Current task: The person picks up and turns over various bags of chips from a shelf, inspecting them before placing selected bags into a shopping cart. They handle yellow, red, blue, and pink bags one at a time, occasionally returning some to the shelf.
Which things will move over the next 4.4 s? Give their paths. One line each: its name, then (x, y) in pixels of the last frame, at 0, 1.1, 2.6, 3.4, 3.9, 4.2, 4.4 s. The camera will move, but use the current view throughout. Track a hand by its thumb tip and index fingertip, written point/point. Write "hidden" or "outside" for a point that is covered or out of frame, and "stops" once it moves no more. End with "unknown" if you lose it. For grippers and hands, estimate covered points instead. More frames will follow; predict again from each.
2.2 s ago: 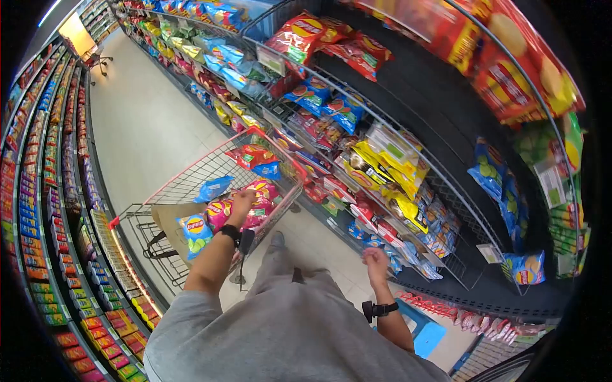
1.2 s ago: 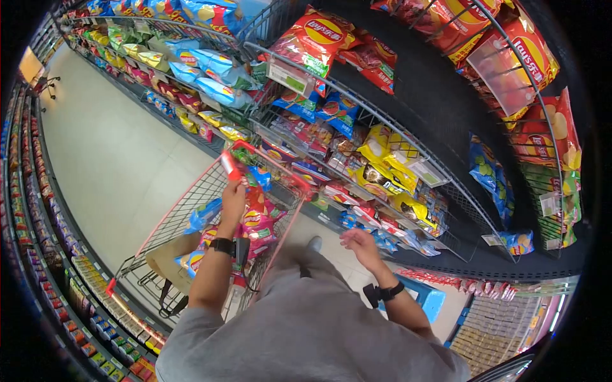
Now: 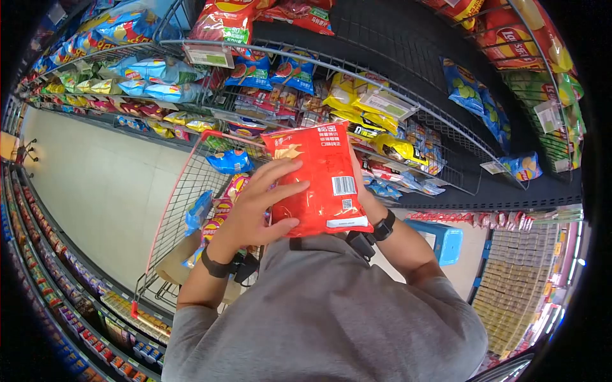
red Lay's chip bag: (316, 180) (286, 174) (303, 27) (303, 18) (298, 21) stops
red Lay's chip bag: (226, 19) (226, 19) (230, 21) (216, 9) (214, 16) stops
left hand: (298, 223)/(306, 188) (275, 185)/(257, 156) outside outside outside outside outside
right hand: (347, 135)/(306, 144) (301, 177)/(307, 145) (325, 18)/(328, 2) outside outside stops

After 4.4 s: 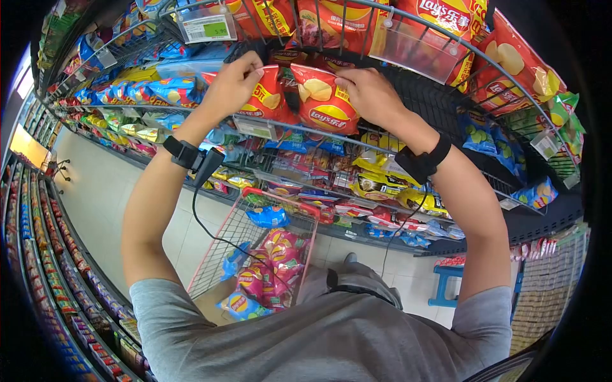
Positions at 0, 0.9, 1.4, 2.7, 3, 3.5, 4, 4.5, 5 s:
red Lay's chip bag: (325, 99) (324, 113) stops
light blue lime Lay's chip bag: (234, 260) (234, 260) (234, 258) (383, 290) (461, 305) (480, 302) (478, 279) (469, 259) (474, 240)
left hand: (262, 73)/(257, 73) (238, 149)/(240, 132) (230, 267)/(225, 263) (355, 313)/(351, 314) (451, 344)/(449, 339) (453, 321)/(445, 310) (471, 288)/(469, 271) (464, 264)/(463, 239) (471, 254)/(468, 231)
right hand: (340, 80)/(336, 79) (322, 135)/(315, 126) (327, 256)/(324, 254) (415, 285)/(391, 296) (482, 287)/(459, 288) (485, 307)/(487, 290) (491, 279)/(484, 272) (476, 268)/(472, 257) (475, 266)/(482, 248)

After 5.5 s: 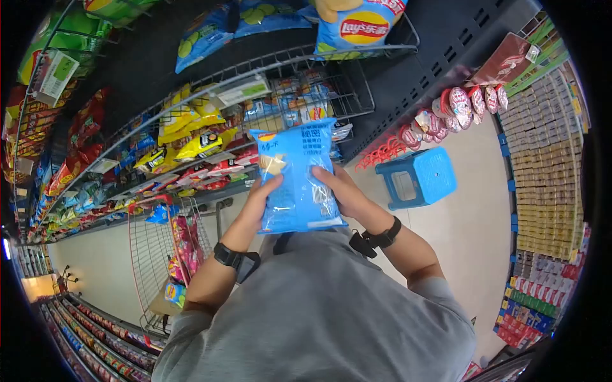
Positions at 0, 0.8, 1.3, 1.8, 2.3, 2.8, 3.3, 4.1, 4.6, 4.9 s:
light blue lime Lay's chip bag: (297, 178) (293, 165) (248, 179) (226, 33) (249, 32) (268, 36) (278, 36) stops
wire shopping cart with red trim: (167, 258) (167, 258) (167, 258) (167, 258) (167, 258) (167, 258) (167, 258) (164, 293) (171, 285) (170, 283)
left hand: (280, 176)/(289, 169) (273, 202)/(253, 172) (232, 198)/(212, 164) (200, 83)/(167, 12) (226, 22)/(220, 28) (257, 29)/(247, 15) (193, 169)/(193, 159) (178, 294)/(178, 293) (180, 292)/(182, 293) (180, 292)/(184, 293)
right hand: (314, 169)/(306, 162) (295, 174)/(299, 150) (279, 178)/(280, 132) (254, 42)/outside (347, 6)/outside (363, 15)/outside (282, 188)/(273, 183) (172, 269)/(172, 267) (173, 260)/(174, 258) (171, 266)/(171, 263)

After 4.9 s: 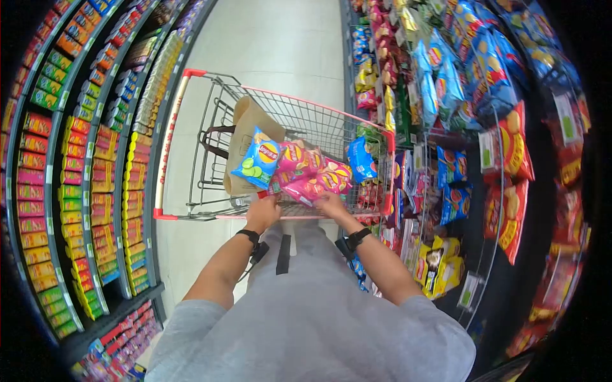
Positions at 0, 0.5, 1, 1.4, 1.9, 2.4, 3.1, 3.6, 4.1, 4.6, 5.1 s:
light blue lime Lay's chip bag: (259, 159) (259, 159) (273, 163) (316, 180) (333, 244) (358, 363) (375, 349) (372, 301) (381, 306) (406, 323) outside
wire shopping cart with red trim: (282, 158) (277, 148) (278, 151) (272, 161) (304, 157) stops
left hand: (277, 207)/(273, 204) (278, 206)/(272, 206) (277, 209)/(273, 208) (275, 198)/(280, 200) (320, 246)/(332, 225) (343, 366)/(368, 351) (358, 359)/(381, 341) (383, 295)/(381, 288) (388, 294)/(396, 282) (392, 338)/(413, 318) outside
right hand: (314, 203)/(316, 198) (269, 167)/(268, 170) (285, 167)/(287, 166) (326, 199)/(330, 202) (330, 271)/(347, 268) (345, 373)/(363, 361) (352, 364)/(376, 357) (384, 319)/(379, 303) (388, 323)/(387, 313) (381, 364)/(406, 362) outside

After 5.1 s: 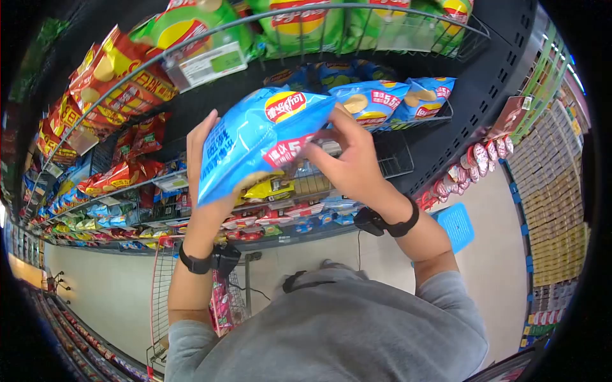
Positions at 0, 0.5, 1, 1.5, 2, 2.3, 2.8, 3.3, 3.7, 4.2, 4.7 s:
light blue lime Lay's chip bag: (263, 138) (263, 114) (281, 117) (282, 118) (299, 121) stops
dark blue Lay's chip bag: (192, 253) (192, 253) (192, 253) (192, 253) (192, 253) (192, 253) (192, 253) (192, 253) (191, 253) (187, 254) (173, 252)
left hand: (264, 170)/(216, 115) (259, 129)/(246, 116) (288, 133)/(287, 123) (263, 122)/(245, 104) (255, 242)/(257, 234) (228, 287)/(227, 281) (209, 298)/(207, 296) (196, 262)/(193, 258) (203, 249)/(201, 243) (192, 249)/(190, 248) (158, 266)/(155, 264)
right hand: (302, 154)/(303, 118) (329, 154)/(336, 108) (326, 163)/(328, 120) (327, 180)/(325, 143) (295, 250)/(288, 245) (269, 268)/(265, 265) (218, 282)/(216, 279) (230, 282)/(230, 279) (248, 288)/(247, 284) (244, 282)/(244, 278) (193, 244)/(193, 256)

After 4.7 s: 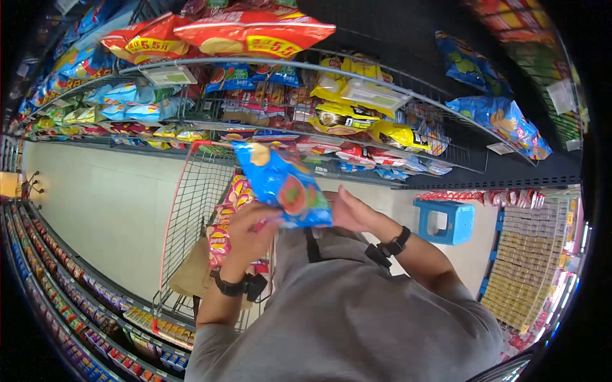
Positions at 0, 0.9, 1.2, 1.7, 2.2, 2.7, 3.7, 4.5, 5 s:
dark blue Lay's chip bag: (283, 187) (417, 199) (408, 198) (358, 193) (335, 200) (311, 182) (236, 95) (240, 111) (240, 111)
left hand: (279, 218)/(275, 215) (429, 217)/(416, 185) (420, 213)/(405, 185) (380, 210)/(355, 188) (332, 202)/(325, 191) (311, 204)/(295, 180) (215, 99)/(203, 79) (209, 156)/(213, 157) (266, 220)/(260, 208)
right hand: (340, 186)/(312, 196) (439, 212)/(433, 192) (432, 207)/(422, 190) (404, 235)/(405, 196) (369, 201)/(352, 190) (323, 209)/(328, 166) (260, 103)/(260, 87) (278, 133)/(274, 117) (352, 197)/(347, 192)

